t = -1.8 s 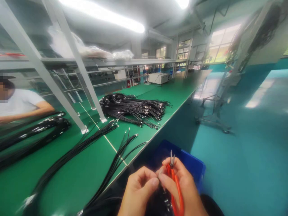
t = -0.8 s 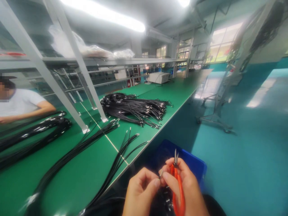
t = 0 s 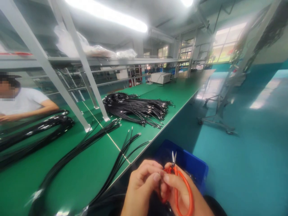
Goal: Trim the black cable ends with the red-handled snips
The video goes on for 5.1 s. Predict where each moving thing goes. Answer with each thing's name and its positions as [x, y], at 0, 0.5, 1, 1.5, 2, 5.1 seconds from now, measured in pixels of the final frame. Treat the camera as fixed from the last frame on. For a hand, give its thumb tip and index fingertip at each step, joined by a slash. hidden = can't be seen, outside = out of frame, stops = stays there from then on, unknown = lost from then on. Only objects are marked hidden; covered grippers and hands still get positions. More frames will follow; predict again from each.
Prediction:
black cable: [162, 176] [159, 175] [158, 174] [155, 174] [154, 174] [155, 171]
left hand: [160, 172]/[163, 177] [155, 170]/[154, 175] [158, 177]/[158, 178] [155, 175]/[151, 183] [155, 176]/[151, 184] [152, 173]/[158, 176]
right hand: [167, 170]/[167, 168] [165, 169]/[166, 167] [163, 168]/[164, 166] [159, 166]/[165, 163] [156, 167]/[164, 164] unknown

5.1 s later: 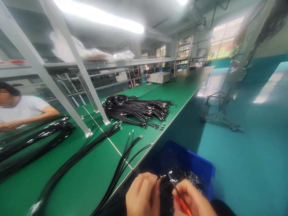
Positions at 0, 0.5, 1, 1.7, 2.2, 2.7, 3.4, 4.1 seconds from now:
red-handled snips: hidden hidden hidden [184, 183] [179, 189] [179, 188] [179, 186] [178, 183]
black cable: [142, 149] [142, 149] [159, 155] [170, 188] [166, 186] [165, 184] [160, 181] [161, 185]
left hand: [155, 180]/[162, 183] [156, 163]/[158, 164] [158, 157]/[160, 161] [169, 188]/[168, 196] [166, 182]/[167, 191] [164, 179]/[162, 188] [152, 182]/[157, 181] [163, 187]/[159, 196]

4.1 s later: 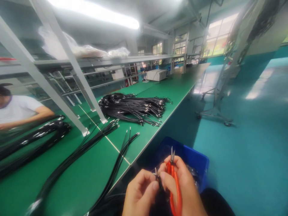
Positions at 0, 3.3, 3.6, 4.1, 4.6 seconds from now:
red-handled snips: [173, 174] [174, 174] [173, 176] [177, 191] [170, 187]
left hand: [159, 179]/[156, 187] [156, 175]/[161, 179] [158, 178]/[160, 185] [154, 175]/[151, 180] [155, 179]/[155, 183]
right hand: [160, 168]/[166, 163] [159, 172]/[166, 162] [156, 171]/[163, 166] [177, 196]/[166, 193] [167, 187]/[161, 188]

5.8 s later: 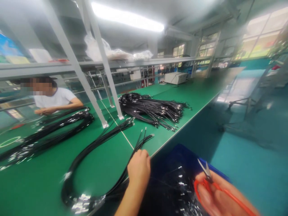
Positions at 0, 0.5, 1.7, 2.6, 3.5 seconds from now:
red-handled snips: [208, 185] [202, 179] [201, 187] [197, 189] [193, 185]
black cable: [142, 142] [160, 141] [185, 191] [181, 187] [175, 179]
left hand: [148, 157]/[150, 159] [158, 144]/[160, 145] [186, 196]/[178, 205] [179, 183]/[176, 189] [169, 182]/[173, 181]

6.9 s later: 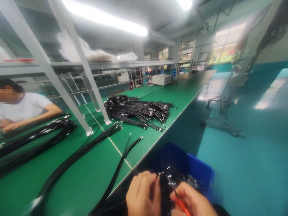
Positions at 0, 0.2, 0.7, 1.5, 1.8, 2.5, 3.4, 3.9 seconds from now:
red-handled snips: hidden hidden hidden [192, 179] [190, 179] [180, 184] [182, 184] [181, 182]
black cable: [134, 143] [134, 143] [128, 153] [171, 176] [173, 183] [169, 185] [168, 182] [165, 180]
left hand: [155, 177]/[160, 179] [155, 176]/[160, 179] [128, 159]/[130, 160] [168, 176]/[172, 180] [172, 186]/[172, 193] unknown

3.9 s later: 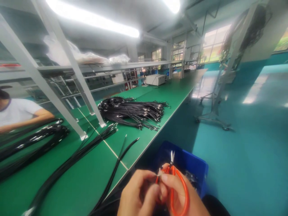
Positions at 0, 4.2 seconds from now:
red-handled snips: [173, 177] [181, 177]
left hand: [154, 179]/[157, 179] [158, 181]/[163, 188]
right hand: [162, 171]/[162, 169] [169, 176]/[173, 167]

